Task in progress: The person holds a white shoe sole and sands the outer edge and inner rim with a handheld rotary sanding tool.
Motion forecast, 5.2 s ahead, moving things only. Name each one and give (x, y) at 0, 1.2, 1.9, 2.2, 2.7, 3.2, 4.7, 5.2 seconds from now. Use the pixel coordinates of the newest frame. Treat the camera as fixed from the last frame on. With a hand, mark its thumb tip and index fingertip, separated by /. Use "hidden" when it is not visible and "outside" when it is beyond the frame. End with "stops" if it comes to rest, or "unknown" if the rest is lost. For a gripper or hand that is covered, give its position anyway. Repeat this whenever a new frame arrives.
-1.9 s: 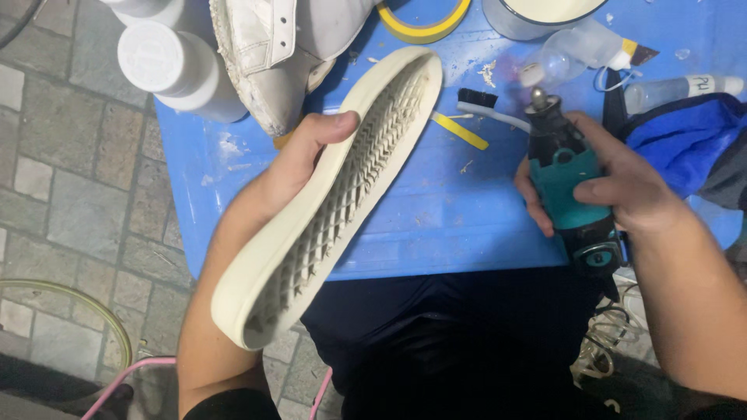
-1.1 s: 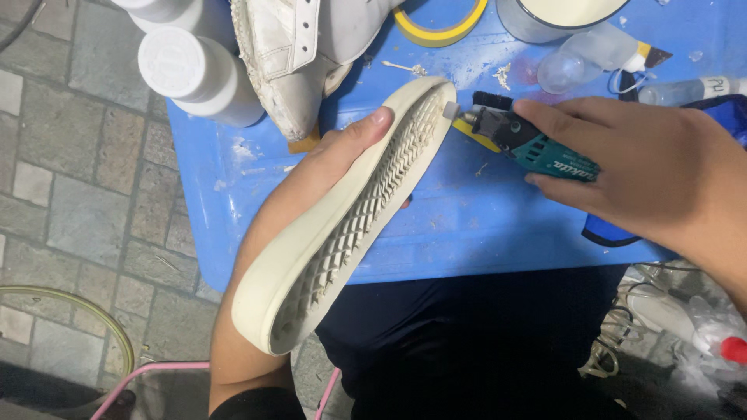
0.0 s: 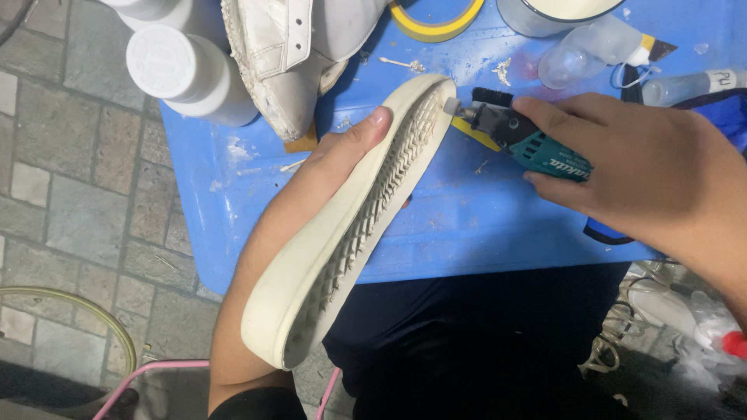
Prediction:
white rubber shoe sole: (348, 218) (353, 224) (355, 223) (353, 225) (354, 223) (363, 223) (408, 169) (409, 169)
teal and black rotary sanding tool: (553, 153) (552, 166) (536, 187) (524, 193) (540, 175) (517, 217) (545, 178) (553, 172)
left hand: (380, 135)/(409, 162) (393, 132)/(424, 163) (394, 133)/(424, 168) (390, 131)/(423, 167) (384, 133)/(418, 171) (393, 133)/(422, 167) (403, 147)/(437, 119) (404, 147)/(437, 120)
right hand: (548, 186)/(525, 119) (543, 203)/(528, 116) (524, 217)/(511, 135) (515, 223)/(498, 144) (530, 212)/(515, 128) (507, 247)/(487, 171) (532, 207)/(526, 127) (537, 202)/(533, 119)

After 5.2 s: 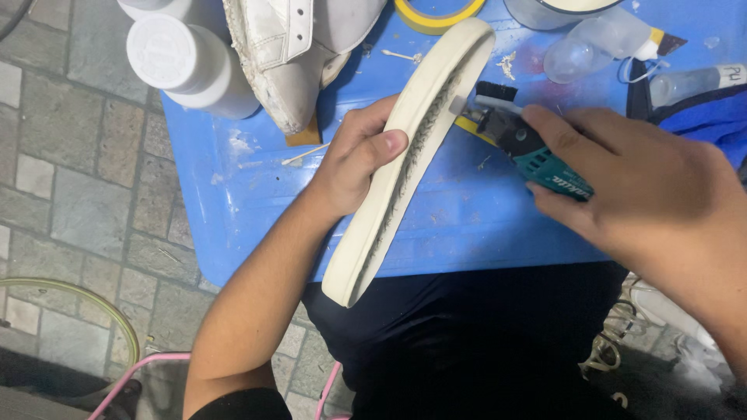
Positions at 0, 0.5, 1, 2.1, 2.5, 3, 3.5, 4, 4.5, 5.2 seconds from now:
teal and black rotary sanding tool: (553, 167) (545, 172) (514, 211) (509, 209) (525, 197) (548, 149) (537, 167) (534, 168) (508, 213) (515, 204)
left hand: (401, 140)/(436, 112) (402, 139)/(435, 115) (397, 140)/(433, 128) (377, 124)/(423, 111) (386, 133)/(427, 123) (398, 135)/(428, 124) (400, 132)/(429, 118) (395, 135)/(427, 123) (377, 130)/(422, 120) (371, 118)/(425, 108)
right hand: (537, 198)/(534, 111) (534, 199)/(529, 116) (508, 233)/(490, 166) (499, 233)/(484, 167) (511, 223)/(498, 148) (537, 181)/(532, 93) (540, 198)/(516, 150) (526, 198)/(514, 120) (502, 231)/(482, 170) (508, 226)/(493, 158)

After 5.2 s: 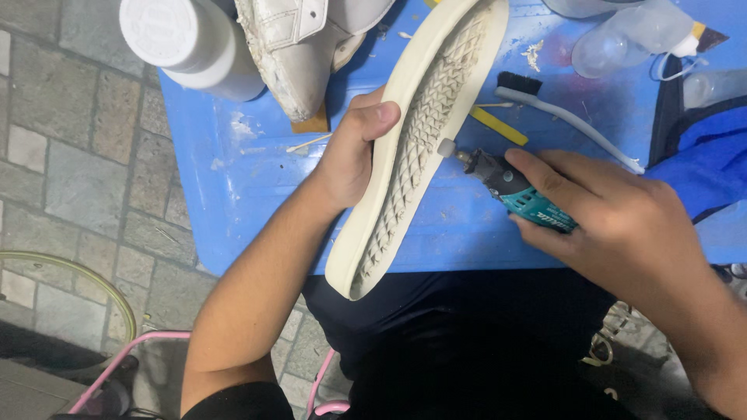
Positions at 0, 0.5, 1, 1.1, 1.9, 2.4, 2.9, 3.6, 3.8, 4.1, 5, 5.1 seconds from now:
white rubber shoe sole: (417, 140) (415, 140) (414, 138) (415, 138) (412, 134) (412, 133) (411, 133) (411, 133) (412, 131) (414, 134) (343, 101) (343, 98)
teal and black rotary sanding tool: (535, 203) (520, 218) (518, 231) (525, 217) (507, 242) (517, 220) (517, 228) (501, 261) (512, 242) (503, 261) (549, 205) (544, 197)
left hand: (389, 105)/(444, 96) (384, 105)/(438, 102) (382, 105)/(436, 100) (387, 98)/(440, 94) (384, 97)/(433, 97) (382, 97)/(435, 98) (376, 92)/(431, 95) (379, 91)/(431, 89) (378, 90)/(430, 91) (385, 97)/(436, 95) (304, 198)/(371, 21) (322, 198)/(372, 14)
right hand: (524, 226)/(515, 154) (513, 241)/(501, 174) (513, 248)/(492, 187) (518, 236)/(504, 170) (505, 262)/(479, 199) (513, 241)/(493, 174) (515, 249)/(496, 186) (504, 285)/(469, 225) (512, 271)/(483, 205) (506, 288)/(471, 230) (552, 232)/(528, 159) (552, 233)/(521, 157)

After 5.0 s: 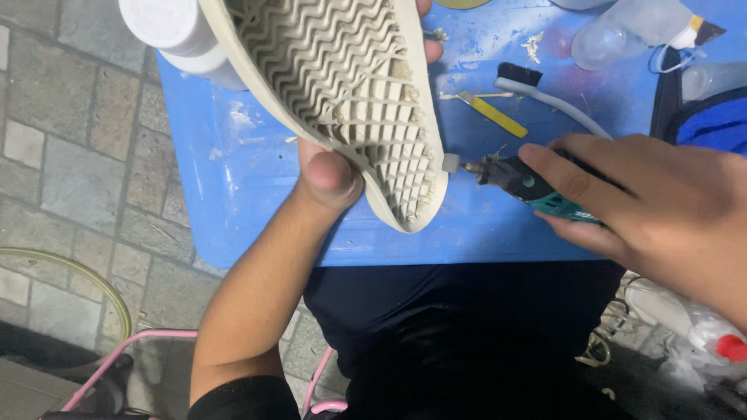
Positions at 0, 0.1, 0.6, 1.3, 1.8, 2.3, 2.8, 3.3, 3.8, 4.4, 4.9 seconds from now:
white rubber shoe sole: (350, 87) (350, 84) (353, 78) (347, 86) (314, 111) (309, 140) (309, 139) (305, 157) (310, 212) (351, 224) (354, 228)
teal and black rotary sanding tool: (553, 198) (548, 191) (541, 198) (543, 212) (547, 206) (547, 190) (550, 192) (551, 196) (562, 183) (564, 180) (558, 199)
left hand: (311, 184)/(378, 8) (330, 184)/(379, 1) (344, 185)/(376, 2) (348, 194)/(370, 7) (348, 193)/outside (360, 204)/outside (373, 210)/outside (367, 255)/outside (409, 250)/(326, 110) (422, 229)/(384, 165) (425, 231)/(389, 169)
right hand: (556, 226)/(532, 152) (555, 227)/(525, 150) (549, 223)/(512, 155) (558, 247)/(517, 174) (555, 236)/(525, 165) (551, 219)/(524, 149) (554, 219)/(526, 151) (551, 220)/(534, 153) (554, 206)/(544, 136) (565, 206)/(550, 134) (553, 221)/(534, 155)

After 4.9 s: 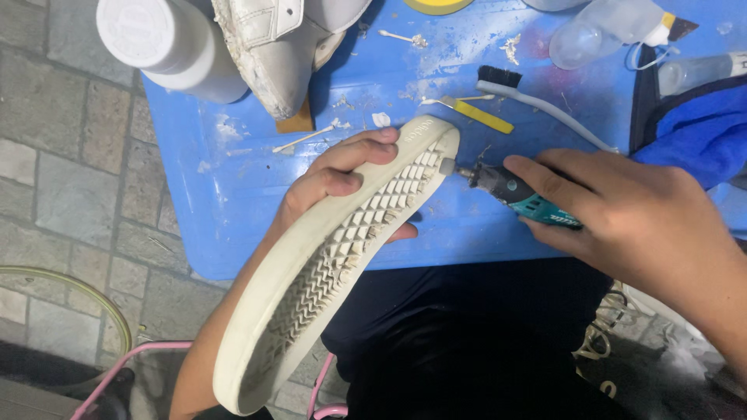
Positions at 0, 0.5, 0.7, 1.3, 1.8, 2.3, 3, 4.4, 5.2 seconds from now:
white rubber shoe sole: (335, 243) (337, 244) (343, 236) (350, 224) stops
teal and black rotary sanding tool: (542, 204) (539, 208) (543, 198) (537, 166) (529, 182) (536, 169) (529, 180) (527, 184) (516, 199)
left hand: (409, 241)/(365, 184) (411, 241)/(365, 185) (413, 225)/(351, 189) (410, 198)/(363, 175) (407, 198)/(361, 173) (407, 199)/(359, 167) (405, 197)/(367, 180) (407, 196)/(367, 176) (413, 192)/(352, 165)
right hand: (538, 225)/(516, 161) (532, 230)/(513, 164) (534, 222)/(523, 156) (529, 193)/(515, 116) (521, 205)/(505, 134) (530, 196)/(513, 121) (522, 203)/(503, 131) (520, 208)/(501, 139) (497, 221)/(492, 148)

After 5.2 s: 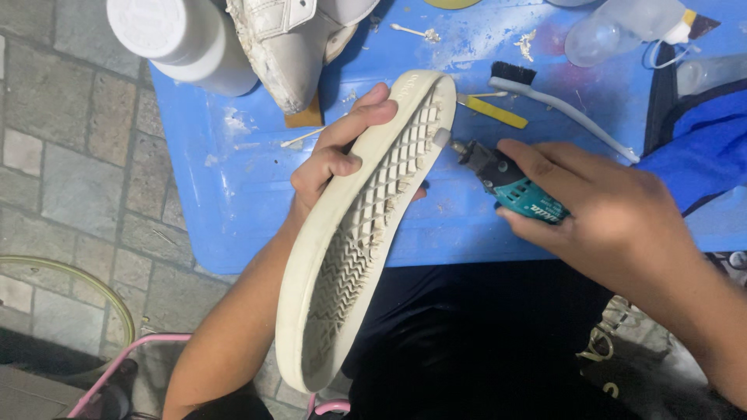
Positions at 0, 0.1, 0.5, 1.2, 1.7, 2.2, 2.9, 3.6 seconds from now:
white rubber shoe sole: (358, 218) (358, 219) (355, 218) (355, 218) (355, 215) (354, 214) (330, 240) (298, 260)
teal and black rotary sanding tool: (528, 196) (518, 203) (522, 206) (499, 242) (486, 266) (495, 254) (534, 245) (621, 213)
left hand: (423, 187)/(363, 158) (425, 187)/(361, 160) (422, 186)/(358, 155) (415, 189)/(353, 157) (412, 205)/(359, 150) (403, 192)/(353, 142) (364, 225)/(360, 160) (264, 305)/(296, 247)
right hand: (508, 219)/(505, 144) (503, 227)/(498, 151) (501, 229)/(499, 155) (482, 265)/(476, 192) (470, 286)/(460, 220) (474, 277)/(469, 208) (512, 278)/(510, 197) (634, 232)/(584, 151)

